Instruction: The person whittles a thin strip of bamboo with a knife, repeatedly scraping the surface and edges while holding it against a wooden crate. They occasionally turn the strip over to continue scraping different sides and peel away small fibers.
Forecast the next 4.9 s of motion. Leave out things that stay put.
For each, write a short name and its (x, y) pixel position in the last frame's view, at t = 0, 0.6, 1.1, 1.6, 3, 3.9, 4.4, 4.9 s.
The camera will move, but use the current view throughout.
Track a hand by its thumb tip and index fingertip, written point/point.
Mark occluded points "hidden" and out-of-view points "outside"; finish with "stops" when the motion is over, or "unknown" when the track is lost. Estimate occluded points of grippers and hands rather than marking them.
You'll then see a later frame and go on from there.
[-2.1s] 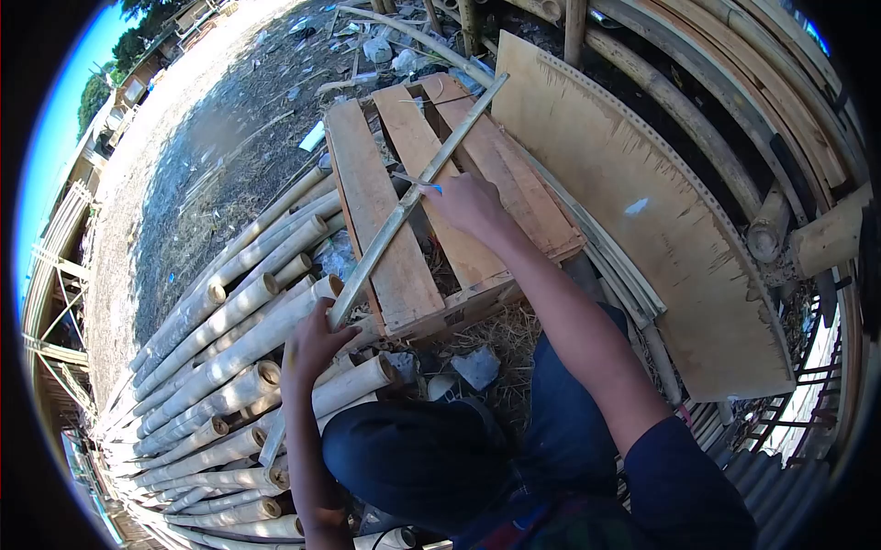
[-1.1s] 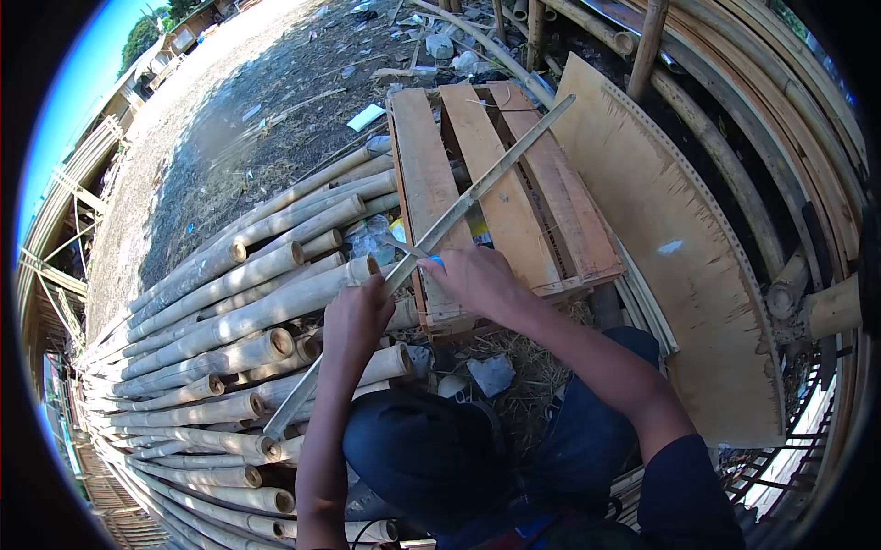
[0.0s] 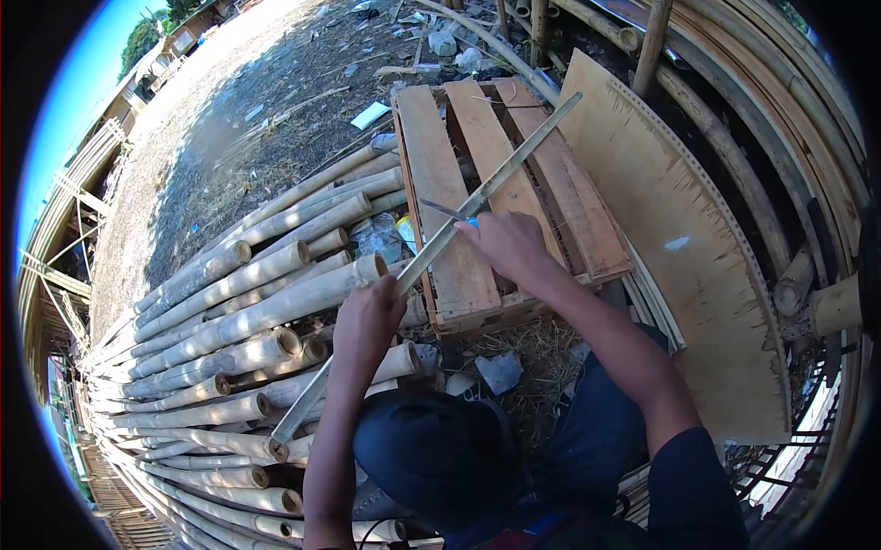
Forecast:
knife with blue handle: (461, 217) (476, 205) (487, 199) (521, 165) (519, 169) (552, 165) stops
left hand: (402, 299)/(390, 288) (394, 294)/(386, 283) (386, 296)/(380, 288) (381, 293)/(378, 289) (377, 318)/(369, 303) (354, 350)/(347, 334) (351, 343)/(343, 327) (417, 276)/(398, 235)
right hand: (466, 223)/(497, 239) (476, 213)/(503, 220) (497, 200)/(520, 219) (515, 174)/(533, 197) (521, 174)/(543, 192) (552, 165)/(571, 182) stops

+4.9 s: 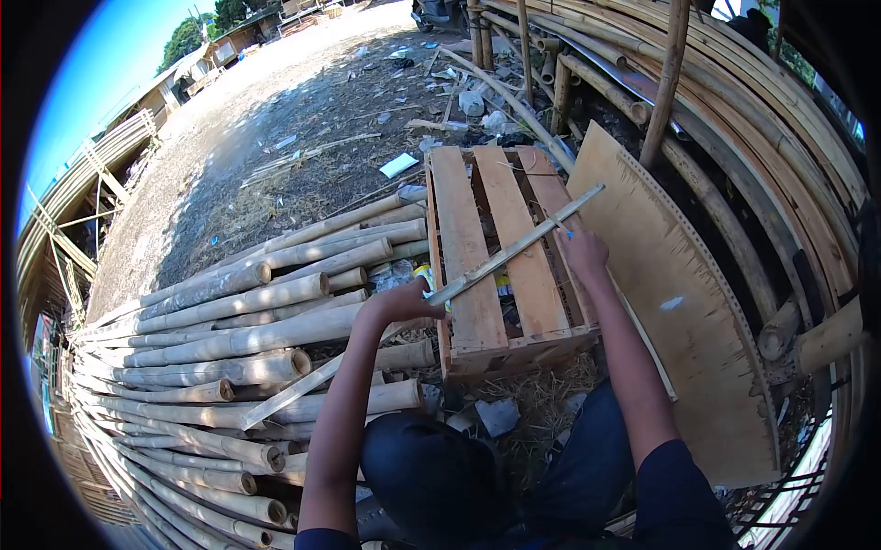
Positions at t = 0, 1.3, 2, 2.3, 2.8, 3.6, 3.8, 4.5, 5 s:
thin bamboo strip: (440, 296) (442, 273) (443, 274) (442, 275) (442, 276) (445, 277) (443, 278) (439, 280) (437, 281)
knife with blue handle: (563, 227) (537, 223) (515, 222) (508, 229) (513, 223) (482, 236) (560, 199) (502, 254) (554, 232)
left hand: (437, 315)/(423, 278) (441, 284)/(421, 290) (443, 284)/(422, 290) (443, 285)/(423, 290) (442, 285)/(423, 290) (444, 287)/(425, 292) (443, 287)/(424, 293) (437, 293)/(415, 296) (433, 292)/(412, 298)
right hand: (561, 229)/(575, 241) (528, 241)/(542, 244) (516, 238)/(522, 233) (511, 242)/(515, 238) (504, 238)/(516, 245) (467, 260)/(490, 267) (544, 202)/(554, 204) (503, 256)/(525, 272) (551, 231)/(565, 249)

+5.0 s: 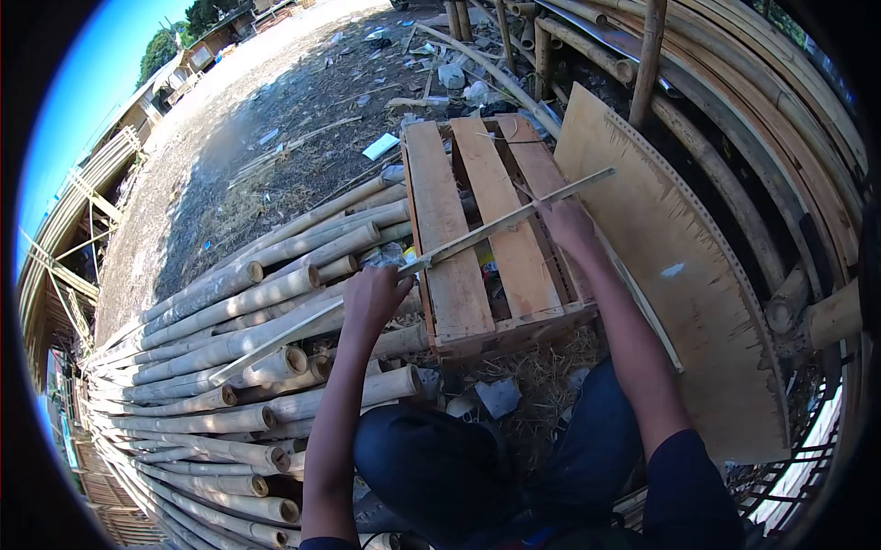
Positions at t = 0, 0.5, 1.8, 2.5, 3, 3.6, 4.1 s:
knife with blue handle: (540, 202) (526, 212) (573, 198) (602, 198) (584, 192) (554, 208) (641, 194)
left hand: (412, 278)/(392, 286) (411, 282)/(391, 288) (401, 288)/(379, 298) (405, 286)/(383, 296) (401, 290)/(382, 297) stops
right hand: (536, 202)/(554, 220) (529, 214)/(552, 233) (565, 203)/(584, 218) (595, 198)/(609, 215) (585, 196)/(600, 212) (550, 211)/(572, 223) (639, 186)/(649, 207)

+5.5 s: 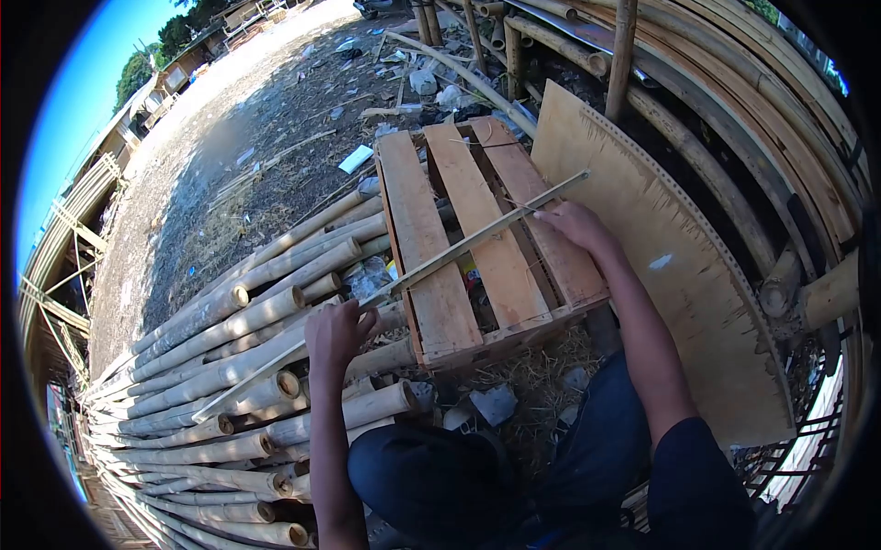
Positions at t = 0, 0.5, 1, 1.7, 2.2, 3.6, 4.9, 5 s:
knife with blue handle: (534, 210) (499, 230) (539, 181) (578, 168) (472, 238) (510, 219) (565, 197) (534, 208)
left hand: (375, 312)/(353, 321) (382, 309)/(364, 316) (384, 308)/(365, 315) (388, 310)/(367, 318) (390, 311)/(368, 321) (391, 310)/(373, 318) (380, 313)/(363, 319) (379, 313)/(363, 316)
right hand: (536, 216)/(555, 229) (498, 241)/(525, 251) (531, 195)/(538, 193) (580, 171)/(586, 196) (471, 242)/(497, 255) (515, 219)/(535, 231) (567, 200)/(581, 211) (531, 212)/(552, 221)

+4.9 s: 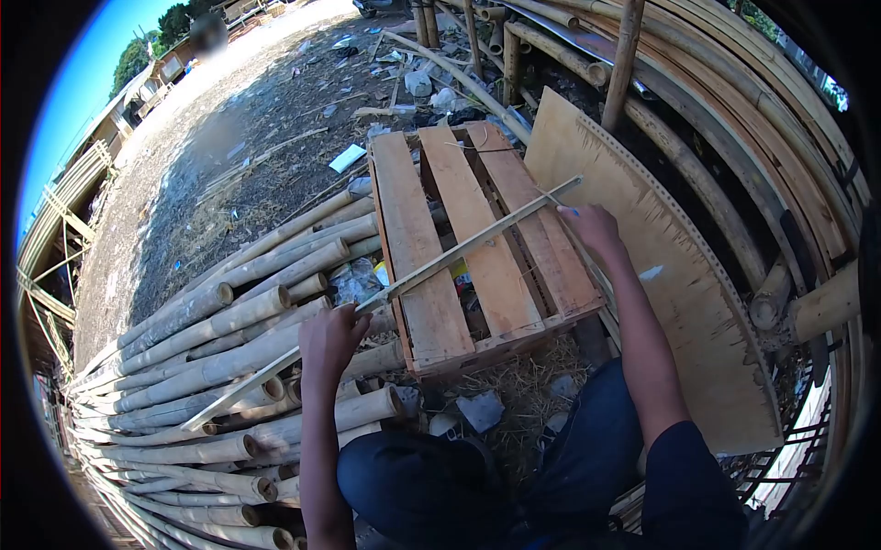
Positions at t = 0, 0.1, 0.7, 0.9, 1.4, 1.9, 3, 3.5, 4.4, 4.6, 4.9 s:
knife with blue handle: (559, 205) (529, 215) (577, 195) (540, 212) (547, 211) (569, 203) (599, 202) (480, 239) (479, 253) (497, 245) (455, 276)
right hand: (561, 209)/(574, 220) (526, 219)/(546, 229) (577, 197)/(588, 211) (540, 214)/(552, 224) (553, 211)/(567, 226) (570, 207)/(581, 227) (597, 201)/(607, 219) (480, 246)/(506, 258) (478, 258)/(506, 276) (491, 249)/(517, 268) (453, 280)/(483, 300)

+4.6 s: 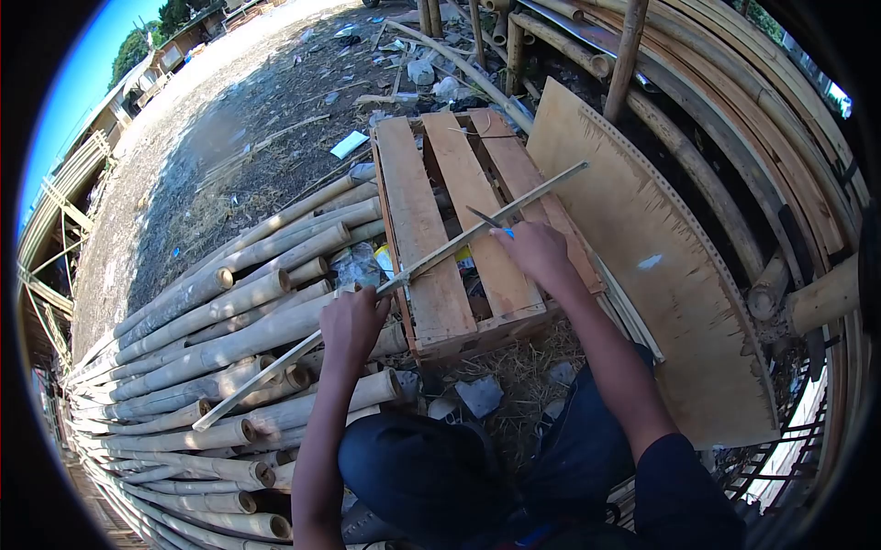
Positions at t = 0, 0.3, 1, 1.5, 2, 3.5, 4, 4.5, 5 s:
thin bamboo strip: (394, 282) (394, 284) (396, 285) (399, 282) (401, 278) (432, 198) (489, 205) (449, 218) (441, 221)
knife with blue handle: (500, 227) (458, 255) (491, 232) (546, 193) (572, 189) (579, 251) (553, 248) (482, 258) (504, 247)
left hand: (388, 298)/(369, 303) (386, 300)/(370, 307) (388, 295)/(376, 302) (389, 298)/(373, 304) (382, 301)/(364, 307) (382, 268)/(375, 250) (496, 400)/(485, 372) (486, 367)/(472, 355) (470, 363)/(466, 358)
right hand: (494, 231)/(520, 251) (457, 259)/(485, 281) (484, 235)/(505, 257) (549, 195)/(562, 216) (568, 188)/(581, 202) (551, 278)/(569, 278) (533, 260)/(529, 269) (461, 247)/(462, 252) (500, 223)/(490, 249)

